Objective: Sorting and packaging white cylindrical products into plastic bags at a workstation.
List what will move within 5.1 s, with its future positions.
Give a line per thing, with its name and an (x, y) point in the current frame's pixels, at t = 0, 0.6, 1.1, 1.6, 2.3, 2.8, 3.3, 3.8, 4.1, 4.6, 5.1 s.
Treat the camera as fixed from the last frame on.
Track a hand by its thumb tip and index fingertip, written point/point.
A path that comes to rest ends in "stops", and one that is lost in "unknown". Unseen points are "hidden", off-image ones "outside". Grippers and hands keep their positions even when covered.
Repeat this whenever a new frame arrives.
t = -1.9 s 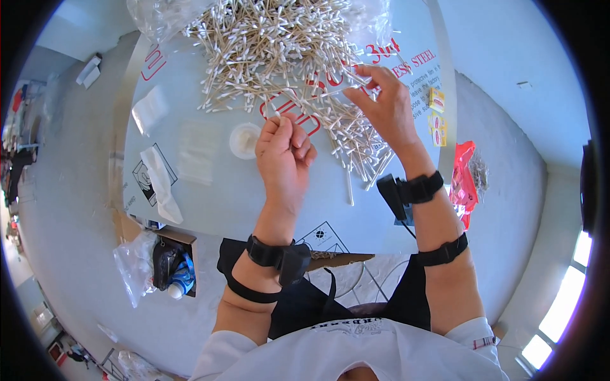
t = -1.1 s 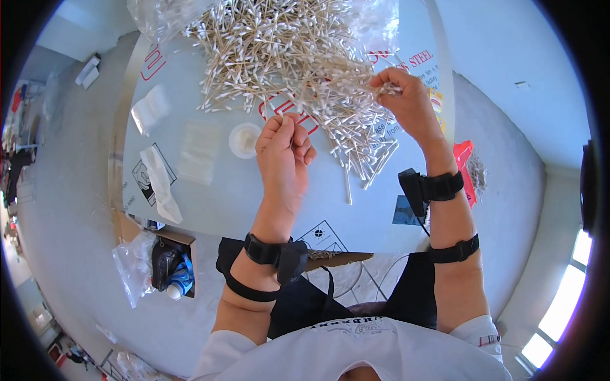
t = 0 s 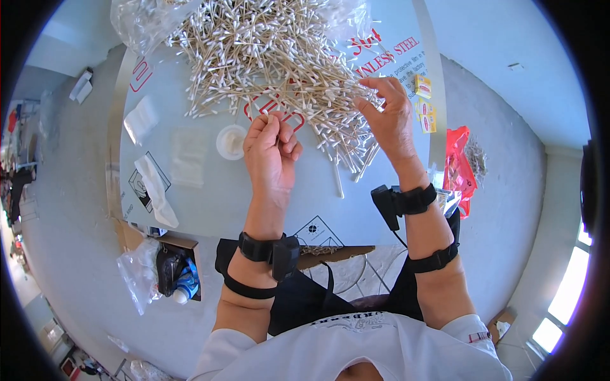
small bundle of cotton swabs: (268, 112) (271, 112) (268, 113) (266, 114) (245, 116) (253, 115) stops
handful of cotton swabs: hidden hidden hidden hidden (261, 32) (257, 38) (336, 38) hidden hidden hidden hidden
left hand: (272, 116)/(280, 116) (273, 116)/(282, 117) (272, 115)/(281, 117) (271, 118)/(280, 118) (252, 116)/(262, 118) (258, 118)/(268, 119) stops
right hand: (357, 105)/(358, 91) (338, 96)/(339, 91) (340, 65)/(331, 56) (309, 77)/(313, 70) (274, 42)/(257, 9) (272, 41)/(263, 19) (326, 47)/(335, 36) (360, 68)/(372, 61) (303, 47)/(303, 29) (277, 63)/(276, 59) (238, 77)/(208, 56)

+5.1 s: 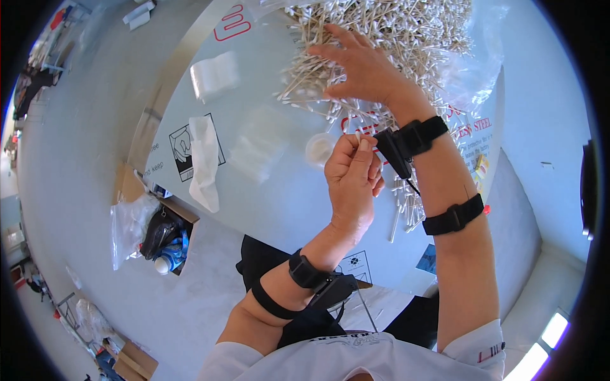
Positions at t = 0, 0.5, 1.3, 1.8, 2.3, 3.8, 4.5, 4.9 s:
small bundle of cotton swabs: (359, 135) (363, 135) (360, 136) (366, 139) (370, 143) stops
large clear plastic bag: (472, 71) (472, 71) (472, 71) (472, 71) (472, 71) (472, 71) (472, 71) (475, 59)
handful of cotton swabs: (319, 71) (395, 59) hidden hidden hidden hidden hidden hidden
handful of cotton swabs: hidden hidden hidden hidden (390, 33) (361, 32) hidden hidden
left hand: (364, 139)/(373, 146) (370, 139)/(378, 146) (366, 142)/(374, 147) (368, 144)/(376, 151) (373, 148)/(378, 155) (378, 148)/(383, 156) stops
right hand: (338, 83)/(318, 46) (403, 60)/(404, 48) (419, 122)/(424, 98) (419, 100)/(424, 81) (383, 45)/(404, 30) (364, 39)/(380, 31) (445, 107)/(443, 93) (422, 80)/(427, 83)

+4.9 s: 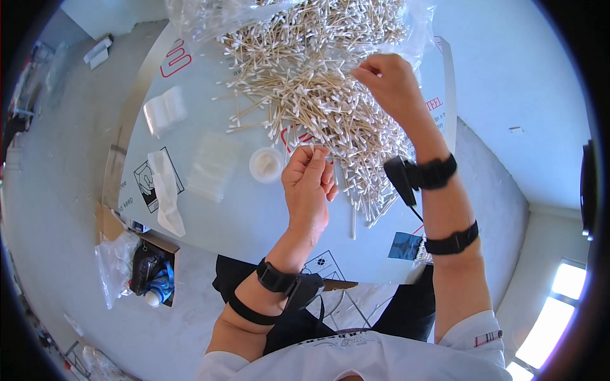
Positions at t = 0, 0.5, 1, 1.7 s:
large clear plastic bag: (405, 43) (407, 47) (405, 70) hidden
left hand: (320, 149)/(326, 156) (318, 149)/(327, 155) (311, 148)/(326, 153) (304, 140)/(321, 148)
right hand: (358, 76)/(364, 79) (388, 72)/(389, 76) (388, 140)/(383, 147) (390, 179)/(392, 175)

